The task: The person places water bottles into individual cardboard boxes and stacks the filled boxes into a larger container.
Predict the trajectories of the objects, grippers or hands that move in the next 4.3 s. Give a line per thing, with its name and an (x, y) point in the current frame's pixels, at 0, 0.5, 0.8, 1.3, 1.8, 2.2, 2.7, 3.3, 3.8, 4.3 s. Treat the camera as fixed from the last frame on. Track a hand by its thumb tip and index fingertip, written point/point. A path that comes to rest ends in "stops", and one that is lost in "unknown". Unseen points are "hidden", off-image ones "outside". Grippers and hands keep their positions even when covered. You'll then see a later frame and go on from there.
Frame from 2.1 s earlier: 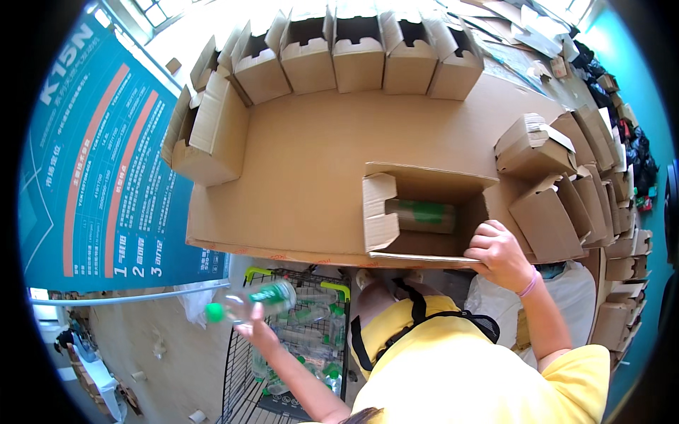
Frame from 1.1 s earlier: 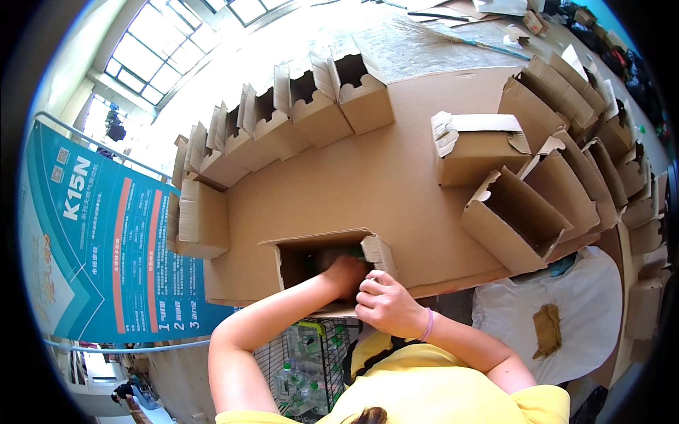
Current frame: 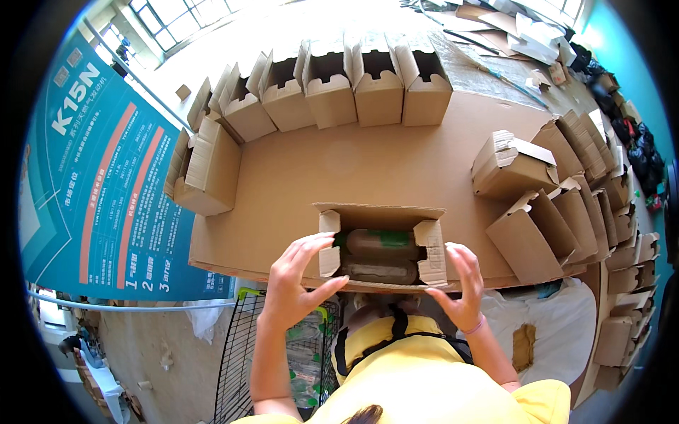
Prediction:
large brown cardboard box: (380, 247) (385, 247) (385, 252) (331, 241) (332, 233) (269, 195) (240, 156) stops
left hand: (349, 278)/(337, 244) (337, 200)/(324, 171) (361, 260)/(364, 222) (371, 297)/(338, 266) (373, 281)/(340, 259) (301, 227)/(280, 208) (267, 175)/(254, 159) (237, 178)/(232, 160) (310, 219)/(312, 201) (311, 257)/(310, 245)
right hand: (427, 286)/(443, 254) (429, 254)/(448, 227) (442, 267)/(444, 252) (360, 172)/(347, 167) (370, 250)/(361, 241) (301, 199)/(302, 191) (294, 208)/(291, 201) (428, 265)/(428, 237) (603, 218)/(607, 213) (560, 155)/(567, 141)

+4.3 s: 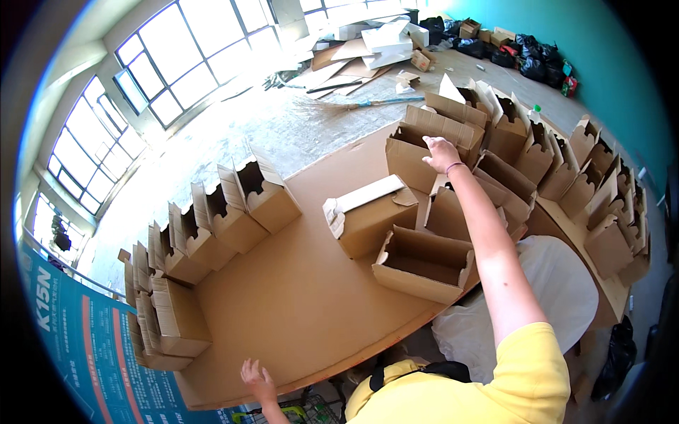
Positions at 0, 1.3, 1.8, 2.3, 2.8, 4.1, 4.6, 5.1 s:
large brown cardboard box: (416, 157) (228, 146) (232, 345) (266, 370) (270, 352) (272, 358) (279, 361) (274, 349)
clear water bottle with green cap: hidden hidden hidden outside (350, 418) (268, 370) (275, 357) (280, 347)
left hand: (263, 372)/(257, 364) (257, 402)/(257, 398) outside outside (365, 420)/(343, 420) (291, 384)/(265, 349) (306, 342)/(309, 330) (266, 347)/(264, 335)
right hand: (425, 157)/(426, 138) (292, 85)/(289, 69) (277, 328)/(256, 329) (316, 377)/(288, 368) (329, 381)/(322, 373) (328, 377)/(328, 374) (328, 388)/(325, 385) (323, 370)/(319, 367)

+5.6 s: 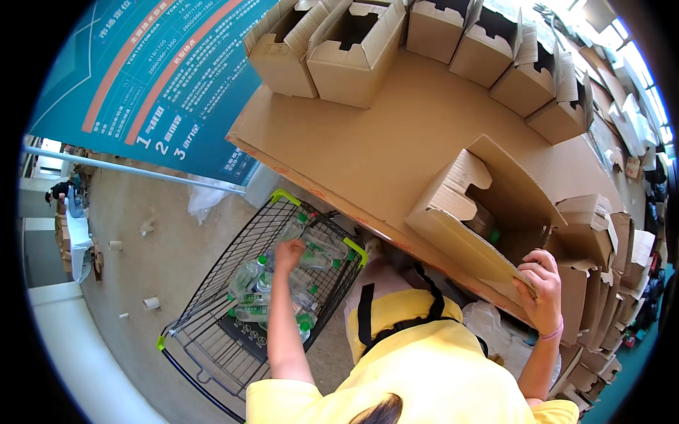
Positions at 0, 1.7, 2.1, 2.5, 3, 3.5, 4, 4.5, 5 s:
large brown cardboard box: (486, 220) (501, 225) (513, 232) (511, 235) (506, 232) (499, 229) (487, 227) (451, 207) (429, 153)
clear water bottle with green cap: hidden (275, 201) (516, 232) (468, 238) (473, 238) (480, 239) hidden hidden hidden
left hand: (300, 248)/(302, 247) (242, 226)/(252, 171) (489, 246)/(510, 213) (447, 252)/(456, 237) (452, 248)/(448, 243) (441, 236)/(451, 202) (489, 201)/(484, 175) (431, 284)/(445, 235) (454, 214)/(441, 178)
right hand: (513, 282)/(520, 277) (500, 292)/(504, 289) (499, 295)/(503, 293) (490, 296)/(492, 291) (491, 293)/(491, 293) (495, 277)/(517, 255) (509, 264)/(527, 254) (504, 171)/(488, 158) (464, 144)/(445, 133)

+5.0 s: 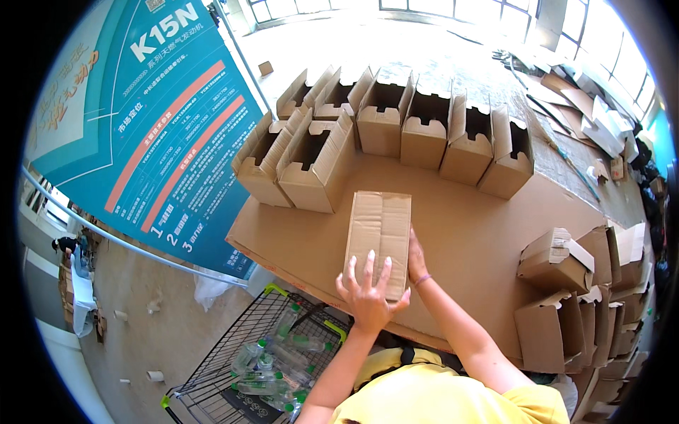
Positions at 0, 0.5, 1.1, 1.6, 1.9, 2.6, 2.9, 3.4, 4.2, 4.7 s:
large brown cardboard box: (379, 244) (365, 170) stops
small brown cardboard box: (548, 334) (548, 334) (548, 334) (550, 322) (479, 300) (432, 307) (436, 316) (435, 312) (436, 308) (439, 294)
clear water bottle with green cap: hidden hidden hidden hidden (306, 342) (306, 342) (307, 341) (305, 345) (451, 315) (469, 307)
left hand: (405, 289)/(388, 262) (381, 199)/(374, 175) (370, 189)/(366, 168) (308, 246)/(309, 237) (265, 325)/(264, 322) (317, 343)/(317, 346) (312, 340)/(317, 345) (305, 341)/(309, 343) (428, 328)/(428, 272) (424, 311)/(448, 283)
right hand: (413, 228)/(401, 221) (429, 308)/(424, 299) (531, 332)/(548, 314) (538, 343)/(541, 341) (485, 334)/(479, 326) (449, 342)/(445, 326) (465, 349)/(456, 333) (460, 345)/(449, 334) (445, 337)/(444, 336) (447, 335)/(449, 331)

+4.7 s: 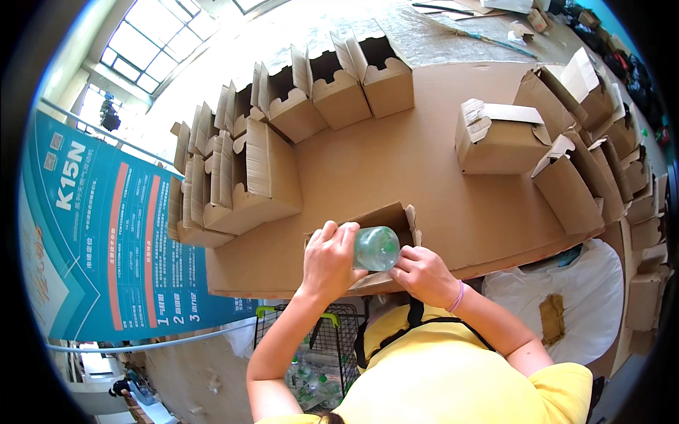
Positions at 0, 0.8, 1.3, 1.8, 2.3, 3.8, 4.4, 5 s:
small brown cardboard box: (366, 244) (345, 267) (340, 270) (358, 266) (358, 263) (213, 257) stops
clear water bottle with green cap: (373, 248) (379, 259) (348, 268) hidden hidden hidden hidden hidden
left hand: (360, 267)/(358, 232) (363, 270)/(363, 262) (336, 314)/(315, 289) (333, 276)/(310, 243) (341, 297)/(339, 253) (216, 267)/(203, 249) (248, 272)/(230, 252) (262, 295)/(247, 280)
right hand: (398, 278)/(397, 273) (385, 294)/(378, 287) (391, 284)/(385, 256) (392, 258)/(401, 230) (388, 260)/(407, 242) (310, 285)/(307, 277) (507, 162)/(511, 139) (506, 151)/(501, 112)

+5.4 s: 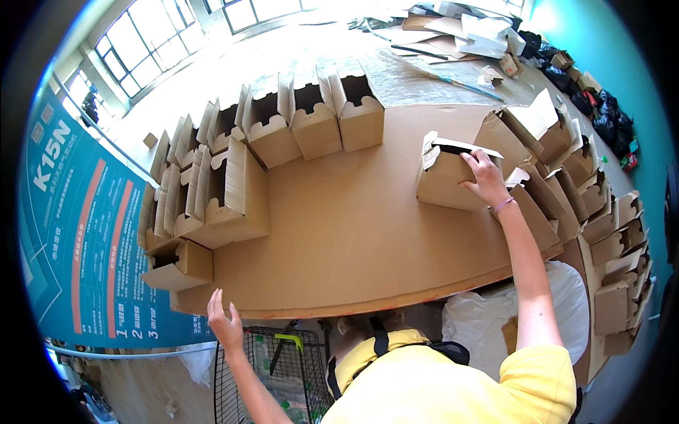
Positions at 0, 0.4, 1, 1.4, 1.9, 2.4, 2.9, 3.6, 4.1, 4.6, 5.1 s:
small cardboard box with pale flaps: (456, 173) (433, 177) (381, 225) (364, 235) (366, 271) (335, 271) (338, 282) (336, 282) (331, 279) (327, 282) (312, 273)
clear water bottle with green cap: (261, 355) (261, 355) (261, 355) (261, 355) (261, 355) (261, 355) (274, 353) (327, 359) (275, 366) (229, 306) (320, 273)
left hand: (230, 305)/(220, 290) (263, 292)/(255, 274) (357, 282)/(330, 254) (351, 287)/(347, 277) (343, 298)/(342, 294) (267, 362)/(263, 358) (284, 360)/(268, 358) (336, 365)/(318, 360) (282, 370)/(271, 367) (256, 320)/(222, 273) (318, 297)/(309, 262)
right hand: (463, 185)/(464, 154) (452, 199)/(455, 165) (441, 216)/(436, 190) (399, 250)/(387, 246) (383, 293)/(376, 274) (358, 290)/(358, 287) (360, 297)/(356, 291) (358, 303)/(352, 295) (345, 304)/(340, 288) (367, 289)/(364, 287) (349, 296)/(351, 293)

